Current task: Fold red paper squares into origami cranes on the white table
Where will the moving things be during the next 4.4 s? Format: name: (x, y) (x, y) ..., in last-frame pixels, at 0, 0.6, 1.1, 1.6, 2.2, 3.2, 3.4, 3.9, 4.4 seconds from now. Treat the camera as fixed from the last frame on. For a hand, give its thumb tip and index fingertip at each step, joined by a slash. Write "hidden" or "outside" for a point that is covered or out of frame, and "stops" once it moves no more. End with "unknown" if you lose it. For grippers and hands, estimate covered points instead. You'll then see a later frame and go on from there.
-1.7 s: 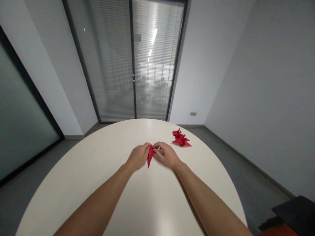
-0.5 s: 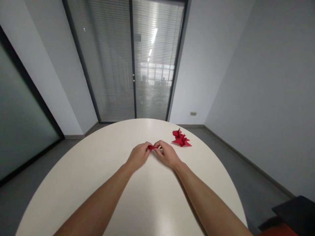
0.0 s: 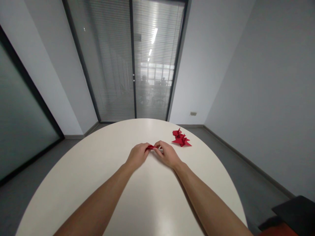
red origami paper crane: (152, 147) (153, 147) (154, 145) (157, 142) (161, 141) (159, 145) (159, 146) (155, 147) (153, 149)
right hand: (155, 149)/(154, 148) (156, 148)/(154, 146) (158, 146)/(155, 144) (162, 144)/(157, 140) (164, 146)/(160, 141) (162, 150)/(159, 148) (159, 150)/(159, 149) (160, 149)/(158, 150) (157, 150)/(154, 146)

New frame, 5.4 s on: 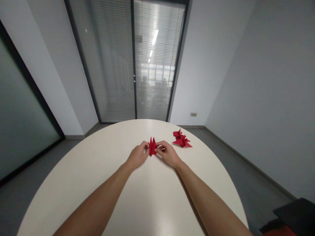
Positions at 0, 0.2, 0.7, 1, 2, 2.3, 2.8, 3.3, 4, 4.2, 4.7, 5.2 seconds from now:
left hand: (149, 149)/(150, 149) (149, 150)/(150, 150) (152, 150)/(150, 148) (155, 154)/(152, 140) (151, 153)/(146, 137) (151, 151)/(147, 137) (152, 150)/(151, 140) (149, 152)/(153, 151) (148, 149)/(152, 147) (149, 149)/(152, 145) (152, 150)/(153, 144) (152, 151)/(153, 141)
right hand: (156, 149)/(155, 146) (153, 152)/(153, 145) (156, 151)/(154, 147) (156, 151)/(155, 147) (158, 152)/(161, 149) (158, 151)/(161, 149) (156, 149)/(158, 146) (156, 150)/(158, 145) (156, 150)/(157, 151) (156, 149)/(156, 146) (156, 148)/(157, 143) (156, 149)/(157, 148)

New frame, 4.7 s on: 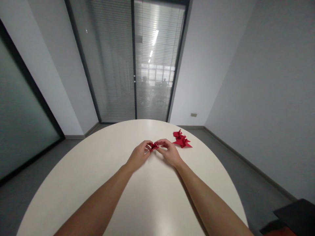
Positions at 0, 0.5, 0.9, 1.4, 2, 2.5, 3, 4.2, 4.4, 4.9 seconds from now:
right hand: (156, 148)/(157, 143) (156, 149)/(157, 149) (156, 149)/(157, 148) (158, 148)/(158, 145) (156, 149)/(156, 148) (155, 150)/(156, 142) (156, 149)/(154, 147) (157, 146)/(157, 143) (157, 147)/(157, 145) (161, 142)/(159, 139)

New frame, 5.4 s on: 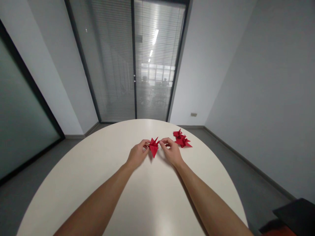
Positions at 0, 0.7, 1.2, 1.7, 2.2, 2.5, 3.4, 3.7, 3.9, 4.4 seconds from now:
red origami paper crane: (154, 147) (153, 147) (153, 147) (153, 147) (155, 148) (155, 150) (163, 144) (185, 145) (189, 150) (187, 147)
left hand: (149, 148)/(151, 142) (148, 148)/(151, 143) (148, 148)/(150, 143) (148, 148)/(150, 143) (151, 150)/(154, 146) (151, 151)/(156, 147) (154, 149)/(156, 142) (154, 151)/(156, 145) stops
right hand: (160, 142)/(160, 143) (158, 144)/(157, 143) (158, 144)/(158, 144) (160, 142)/(159, 143) (159, 143)/(158, 142) (158, 145)/(156, 143) (166, 140)/(164, 139) (188, 143)/(187, 140) (192, 147)/(192, 145) (190, 146)/(191, 142)

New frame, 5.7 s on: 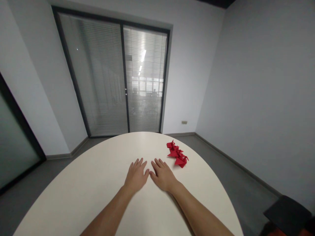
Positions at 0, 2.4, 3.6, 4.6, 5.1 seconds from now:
red origami paper crane: (181, 161) hidden (146, 165) (147, 167) (148, 169)
left hand: (147, 170)/(147, 162) (157, 177)/(158, 166) (142, 161)/(139, 162) (143, 162)/(139, 169) (150, 168)/(144, 159)
right hand: (151, 172)/(152, 162) (157, 160)/(155, 158) (151, 165)/(150, 163) stops

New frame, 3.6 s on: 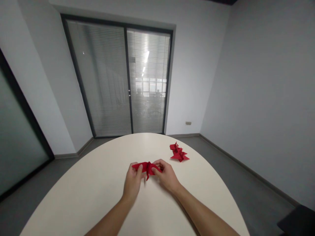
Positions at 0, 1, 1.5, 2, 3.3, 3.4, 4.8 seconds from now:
left hand: (143, 164)/(141, 165) (144, 165)/(140, 172) (152, 172)/(146, 162) (153, 174)/(147, 159) (152, 169)/(149, 166) (151, 169)/(149, 168) (150, 170)/(148, 169)
right hand: (153, 168)/(152, 166) (152, 167)/(151, 167) (154, 168)/(154, 170) (155, 167)/(152, 168) (152, 166)/(152, 159) (153, 165)/(151, 160) (152, 167)/(149, 167)

